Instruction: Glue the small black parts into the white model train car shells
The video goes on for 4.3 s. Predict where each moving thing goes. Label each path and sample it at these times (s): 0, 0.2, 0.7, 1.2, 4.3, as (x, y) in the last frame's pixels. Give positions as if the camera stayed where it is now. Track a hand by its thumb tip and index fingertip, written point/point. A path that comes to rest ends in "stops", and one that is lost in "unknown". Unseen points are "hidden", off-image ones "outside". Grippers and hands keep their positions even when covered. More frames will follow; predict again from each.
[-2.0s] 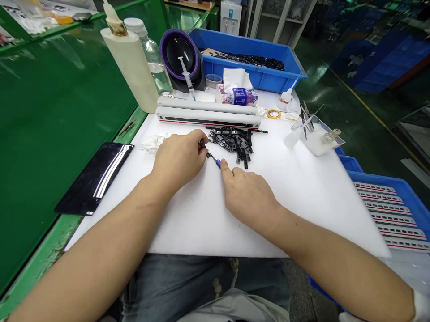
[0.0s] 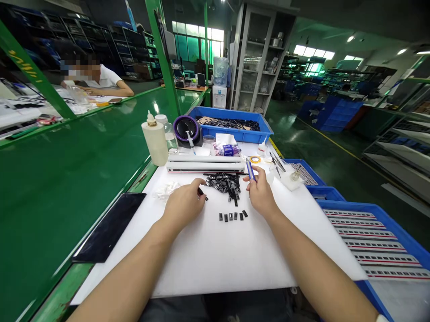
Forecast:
blue utility knife: (251, 171) (259, 165) (254, 173) (248, 174) (261, 171)
small black rectangular part: (206, 199) (204, 199) (204, 200) (211, 194) (218, 197)
left hand: (203, 194)/(204, 185) (198, 197)/(202, 190) (196, 199)/(203, 194) (207, 194)/(211, 193) (214, 200)/(218, 192)
right hand: (252, 180)/(251, 169) (253, 184)/(249, 176) (248, 192)/(252, 175) (247, 191)/(249, 187) unknown

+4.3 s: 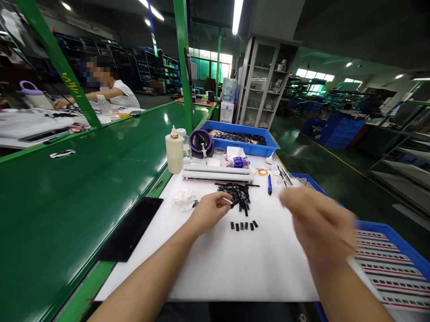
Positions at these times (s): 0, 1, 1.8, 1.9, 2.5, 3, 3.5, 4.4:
small black rectangular part: (232, 205) (236, 207) (241, 208) (245, 207) (242, 202) (243, 210) (250, 214) (263, 222)
left hand: (228, 207)/(232, 200) (234, 207)/(236, 204) (234, 207)/(234, 209) (230, 207)/(232, 209) (238, 198)/(233, 198) (243, 210)/(243, 215) (242, 204)/(241, 208) (224, 196)/(223, 195)

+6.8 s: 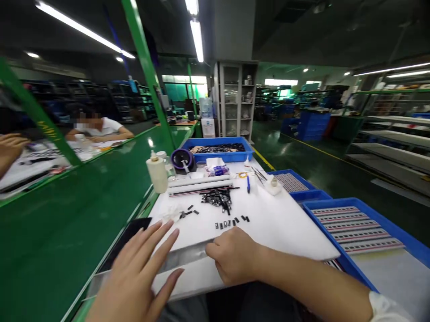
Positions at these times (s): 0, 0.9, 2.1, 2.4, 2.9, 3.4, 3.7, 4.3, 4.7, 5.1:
white train car shell with red stripe: (168, 262) (158, 260) (145, 281) (142, 282) (146, 281) (144, 281) (146, 280) (149, 276) stops
small translucent glue bottle: (255, 189) (255, 189) (255, 189) (255, 189) (255, 189) (255, 184) (255, 183) (247, 189) (248, 185) (239, 203)
small black rectangular part: (247, 219) (248, 216) (204, 230) (204, 227) hidden hidden hidden hidden hidden hidden
left hand: (174, 274)/(179, 236) (204, 238)/(204, 223) (202, 240)/(202, 224) (202, 239)/(203, 231) (206, 236)/(207, 231) stops
right hand: (220, 267)/(217, 261) (252, 220)/(251, 217) (211, 232)/(210, 237) (213, 229)/(210, 231) (263, 174)/(268, 163) (251, 191)/(257, 181) (254, 188)/(256, 182) (246, 184)/(236, 186) (246, 183)/(240, 189) (229, 201)/(228, 210)

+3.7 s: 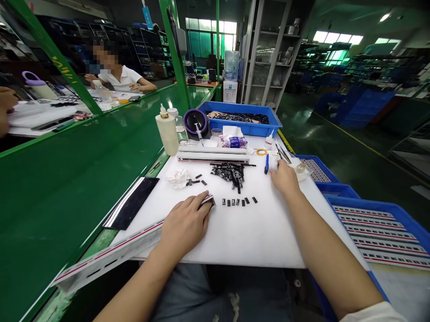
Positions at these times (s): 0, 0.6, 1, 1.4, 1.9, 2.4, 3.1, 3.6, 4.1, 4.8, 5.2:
white train car shell with red stripe: (140, 242) (144, 239) (145, 235) stops
small translucent glue bottle: (273, 164) (266, 170) (268, 166) (252, 186) (242, 190) stops
right hand: (272, 170)/(276, 163) (269, 164)/(254, 164) (270, 163)/(258, 169) (242, 182)/(238, 190) (230, 187)/(232, 197) stops

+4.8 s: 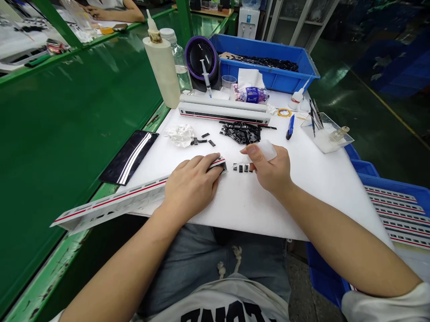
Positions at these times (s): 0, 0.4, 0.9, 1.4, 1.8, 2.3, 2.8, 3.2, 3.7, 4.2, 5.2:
small translucent glue bottle: (264, 151) (265, 151) (317, 120) (278, 131) (271, 136) stops
thin applicator stick: hidden hidden hidden hidden hidden (346, 121) (299, 140) (239, 164) (229, 163) (230, 163) hidden
right hand: (247, 146)/(244, 157) (247, 146)/(245, 157) (318, 113)/(303, 116) (271, 134)/(276, 125) (270, 138)/(275, 126) (352, 121)/(354, 121) unknown

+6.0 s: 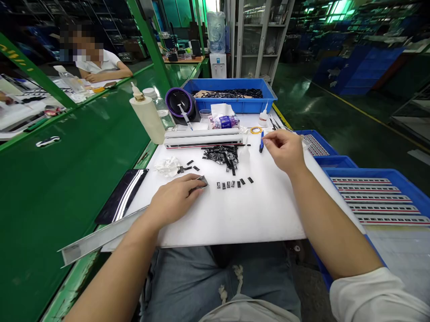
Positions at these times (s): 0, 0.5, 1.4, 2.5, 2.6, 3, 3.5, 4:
white train car shell with red stripe: (134, 224) (136, 222) (207, 216) (224, 216) (224, 216) (228, 210) (233, 208) (232, 204)
small translucent glue bottle: (245, 155) (245, 155) (245, 155) (245, 155) (245, 155) (245, 155) (240, 151) (224, 159)
small black rectangular part: (251, 180) (251, 179) (254, 175) (176, 223) (173, 224) hidden hidden hidden
left hand: (202, 189)/(206, 187) (202, 189)/(207, 186) (267, 216)/(268, 208) (171, 232)/(174, 212) (171, 232)/(173, 213) (175, 232)/(177, 228) (184, 226)/(182, 224) (190, 216)/(184, 216)
right hand: (266, 144)/(261, 144) (257, 181)/(250, 180) (256, 174)/(259, 174) (177, 235)/(166, 238) (176, 236)/(164, 239) (244, 157)/(254, 142) (232, 151)/(236, 146) (219, 165)/(215, 157)

